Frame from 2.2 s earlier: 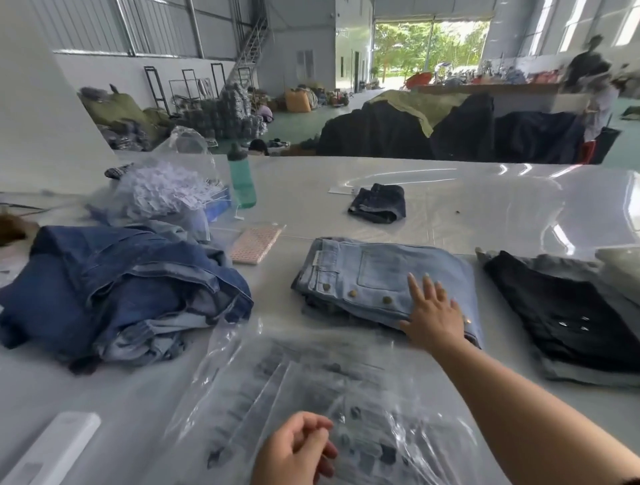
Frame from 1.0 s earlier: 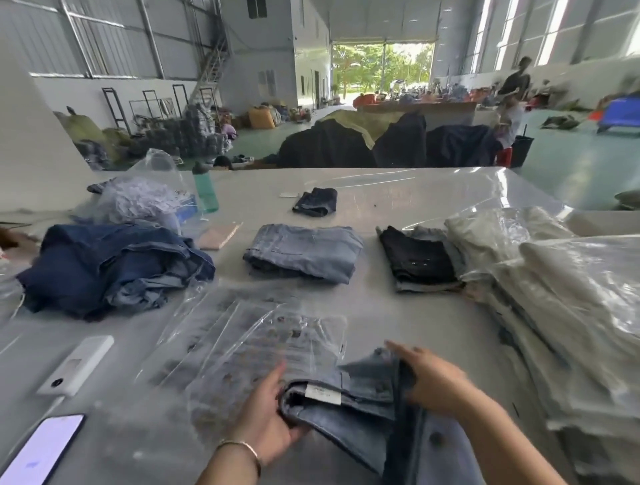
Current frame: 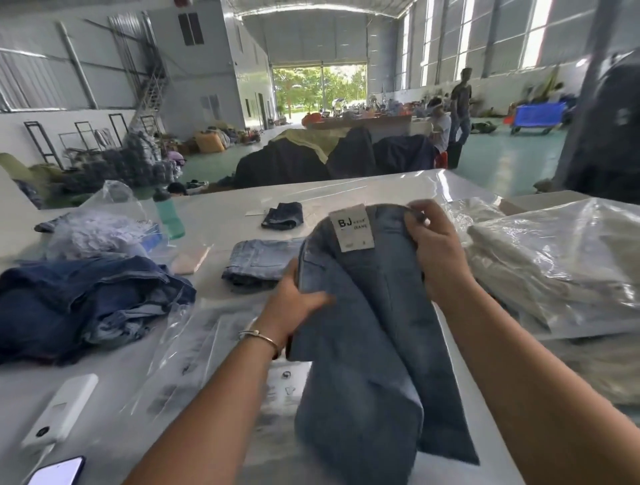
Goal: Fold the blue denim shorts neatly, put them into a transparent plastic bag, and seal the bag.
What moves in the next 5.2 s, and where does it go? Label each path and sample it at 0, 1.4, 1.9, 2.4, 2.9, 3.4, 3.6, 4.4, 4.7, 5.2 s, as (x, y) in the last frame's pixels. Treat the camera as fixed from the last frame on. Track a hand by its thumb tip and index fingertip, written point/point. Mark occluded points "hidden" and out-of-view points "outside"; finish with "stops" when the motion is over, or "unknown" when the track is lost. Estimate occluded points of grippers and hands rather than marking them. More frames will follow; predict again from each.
light blue denim shorts: (370, 330) (317, 229) (313, 370) (310, 376) (278, 393) (260, 391) (254, 392) (260, 388) (251, 379) (250, 384)
left hand: (333, 297)/(324, 268) (185, 214)/(202, 188) (262, 467)/(263, 460) (252, 449)/(239, 443) (247, 438)/(249, 445) (241, 438)/(224, 443) (230, 402)/(203, 383) (242, 336)/(249, 341) (225, 312)/(216, 302) (230, 338)/(225, 334)
right hand: (402, 216)/(401, 215) (399, 158)/(398, 158) (395, 412)/(405, 422) (398, 414)/(408, 415) (320, 356)/(324, 352) outside/(220, 462) (262, 431)/(268, 422) outside/(271, 467) outside/(267, 444) (262, 442)/(260, 412)

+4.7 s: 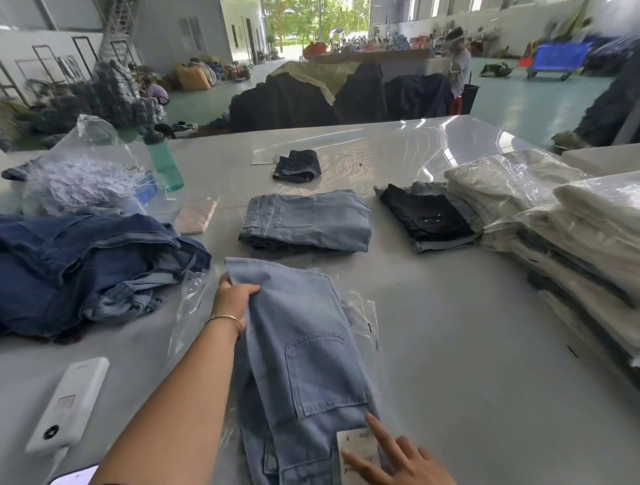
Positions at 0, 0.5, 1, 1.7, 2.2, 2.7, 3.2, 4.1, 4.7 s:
light blue denim shorts: (305, 375) (302, 379) (291, 370) (293, 388) (295, 395) (297, 380) (300, 410) (323, 447) (321, 463)
left hand: (258, 288)/(245, 275) (265, 318)/(257, 312) (244, 334)/(231, 319) (258, 350)/(245, 356) (248, 337)/(237, 342) (262, 299)/(262, 299) (250, 385)/(264, 376) outside (290, 419)/(284, 400)
right hand: outside/(339, 458) (337, 461)/(326, 420) (324, 465)/(314, 445) (301, 471)/(281, 447) outside outside/(286, 439) outside (381, 460)/(385, 432) (339, 432)/(317, 340)

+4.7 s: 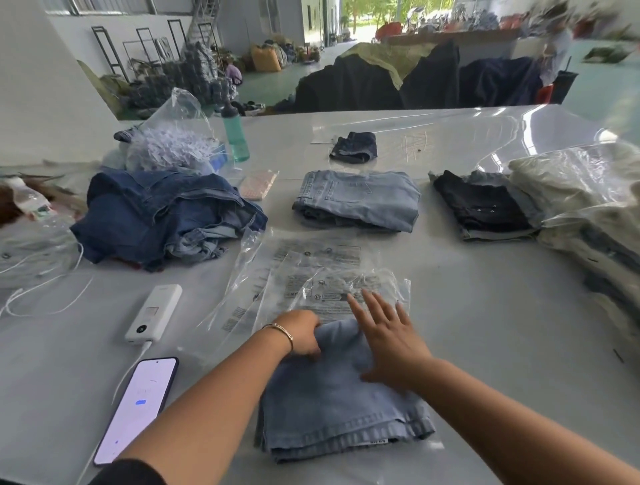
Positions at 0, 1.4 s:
light blue denim shorts: (340, 392) (499, 394)
transparent plastic bag: (335, 292) (330, 344)
left hand: (318, 355)/(315, 339) (392, 424)/(384, 418)
right hand: (359, 371)/(350, 291) (500, 475)/(482, 375)

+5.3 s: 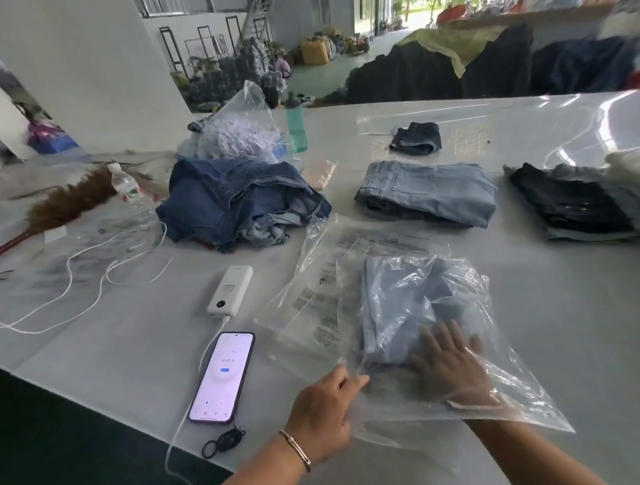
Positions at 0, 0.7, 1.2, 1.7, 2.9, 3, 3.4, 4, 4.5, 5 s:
light blue denim shorts: (415, 310) (427, 321) (427, 321) (427, 321) (414, 321) (410, 319) (456, 315) outside outside outside
transparent plastic bag: (430, 340) (405, 345) (398, 340) (428, 349) (411, 346) (409, 343) (423, 329) outside outside outside
left hand: (342, 409)/(368, 368) (343, 451)/(342, 433) (330, 467)/(321, 449) (345, 468)/(348, 477) (375, 328)/(357, 349) (378, 319)/(363, 344) (442, 312)/(441, 307) outside outside (524, 227)/(535, 230)
right hand: (409, 357)/(415, 329) outside (584, 466)/outside (352, 484)/outside (487, 349)/(510, 366) (471, 343)/(486, 360) (518, 315)/(526, 318) unknown

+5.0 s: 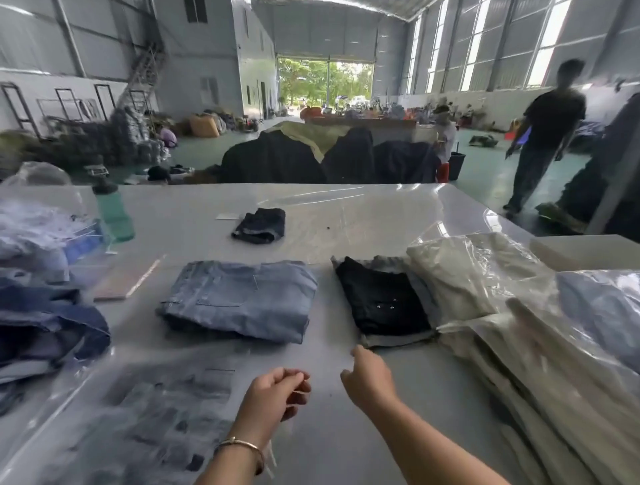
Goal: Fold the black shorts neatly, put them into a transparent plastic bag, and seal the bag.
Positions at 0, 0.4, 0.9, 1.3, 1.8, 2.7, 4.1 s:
black shorts: (382, 298) (378, 292) (326, 330) outside outside outside outside
left hand: (299, 377)/(309, 381) (300, 334)/(306, 334) (296, 313)/(323, 321) outside/(166, 469) outside outside outside
right hand: (348, 368)/(353, 358) (358, 318)/(369, 300) (360, 301)/(351, 295) outside outside outside outside

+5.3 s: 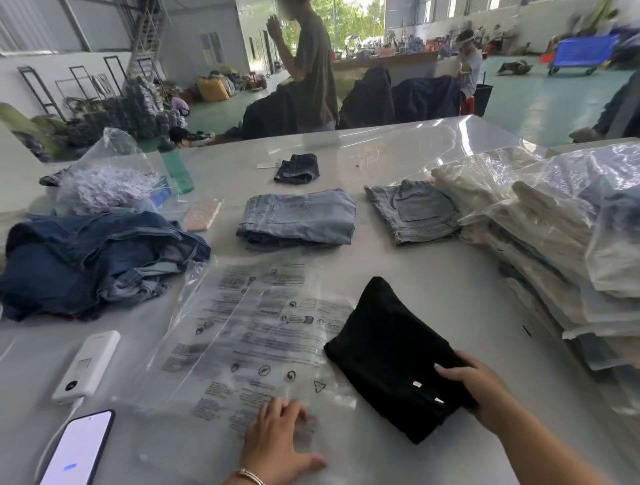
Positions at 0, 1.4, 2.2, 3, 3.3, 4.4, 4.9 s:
black shorts: (398, 360) (445, 365) (445, 365) (425, 359) (410, 355) (390, 391) hidden
transparent plastic bag: (265, 360) (262, 350) (249, 345) (281, 327) (281, 327) (299, 328) (398, 313)
left hand: (330, 459)/(308, 414) (313, 445)/(303, 444) (301, 364)/(295, 372) (317, 329)/(310, 350) (305, 330)/(299, 356) (358, 326)/(343, 349) (426, 357)/(428, 331)
right hand: (431, 373)/(431, 354) (340, 423)/(339, 438) (326, 381)/(331, 391) (446, 356)/(452, 335) (387, 398)/(404, 352) (411, 380)/(382, 367) unknown

